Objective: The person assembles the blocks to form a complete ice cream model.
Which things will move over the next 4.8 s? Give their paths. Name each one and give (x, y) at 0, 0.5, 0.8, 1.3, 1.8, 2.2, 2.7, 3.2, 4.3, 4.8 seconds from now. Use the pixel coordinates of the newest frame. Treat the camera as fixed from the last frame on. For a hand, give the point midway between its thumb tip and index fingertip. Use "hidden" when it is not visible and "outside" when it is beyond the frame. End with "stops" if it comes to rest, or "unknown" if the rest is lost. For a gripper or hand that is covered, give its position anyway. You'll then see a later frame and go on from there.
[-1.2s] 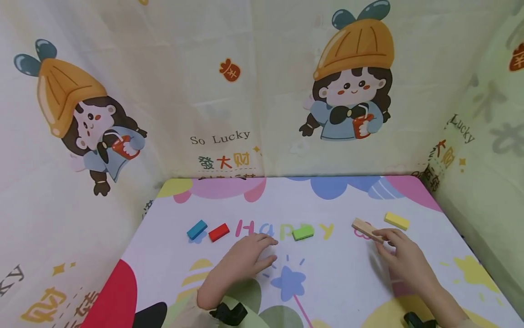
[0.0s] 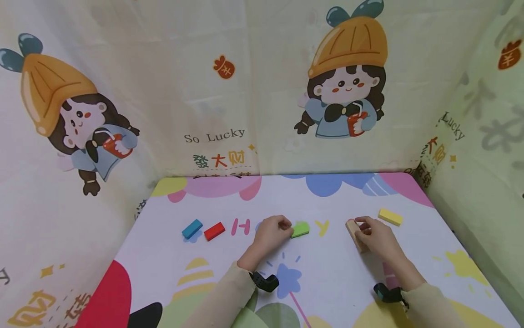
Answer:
long plain wooden block: (356, 235) (336, 247) (323, 259) (306, 278) stops
green block: (299, 231) (299, 231) (299, 230) (299, 230) (300, 235) (301, 244) (304, 253) stops
left hand: (292, 231) (293, 231) (293, 232) (294, 232) (296, 234) (296, 243) (299, 253) (299, 252) (306, 287) (309, 289)
right hand: (359, 229) (341, 245) (327, 257) (311, 279) (312, 283) (312, 284) (312, 283) (313, 280) (400, 227) (406, 220)

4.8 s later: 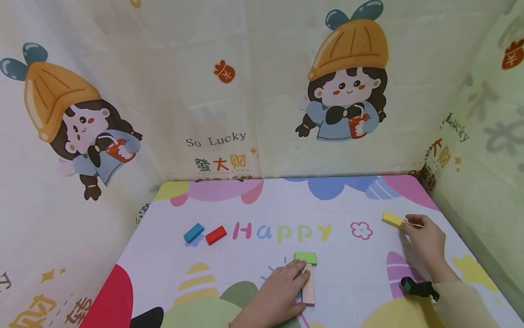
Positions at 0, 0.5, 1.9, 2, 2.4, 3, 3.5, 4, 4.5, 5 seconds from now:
yellow block: (394, 220) (379, 220) (342, 229) (340, 229) (334, 231) (318, 236) (309, 240) (305, 245) stops
right hand: (410, 223) (392, 223) (355, 229) (352, 230) (345, 231) (328, 236) (319, 240) (315, 245) (314, 247) (313, 250)

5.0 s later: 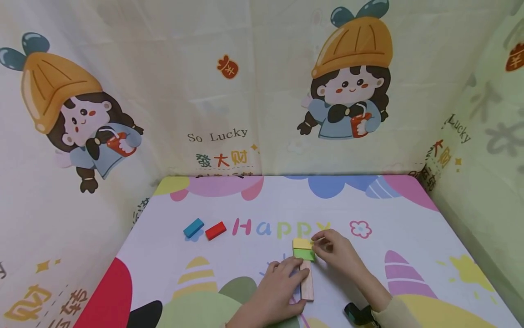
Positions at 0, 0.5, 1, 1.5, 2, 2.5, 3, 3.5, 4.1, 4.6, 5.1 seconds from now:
red block: (215, 231) (215, 231) (215, 231) (215, 231) (214, 227) (216, 227) (222, 228) (237, 227) (253, 227) (266, 227) (279, 228)
left hand: (309, 290) (293, 283) (264, 270) (231, 245) (206, 229) (209, 231) (217, 230) (232, 229) (248, 228) (261, 229) (277, 229)
right hand: (313, 248) (298, 271) (303, 279) stops

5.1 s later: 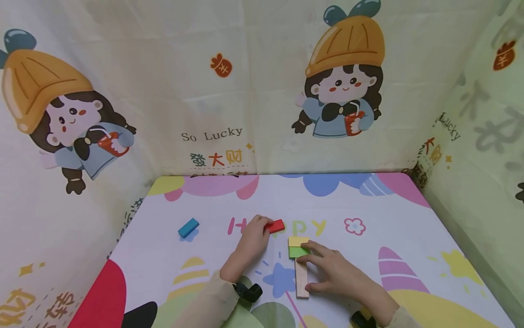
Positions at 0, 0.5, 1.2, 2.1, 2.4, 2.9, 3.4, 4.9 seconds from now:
red block: (275, 227) (286, 228) (297, 230) stops
left hand: (273, 228) (283, 229) (293, 231) (292, 233) (274, 231) (237, 231) (202, 228) (178, 233)

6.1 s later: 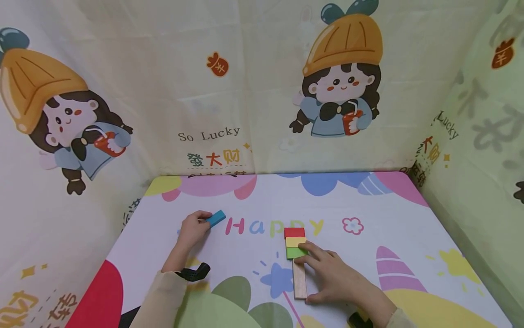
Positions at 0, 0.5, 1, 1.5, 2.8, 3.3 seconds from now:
blue block: (215, 219) (232, 217) (249, 216) (263, 216) (290, 220) (294, 223)
left hand: (207, 221) (225, 218) (244, 217) (256, 217) (285, 220) (289, 223)

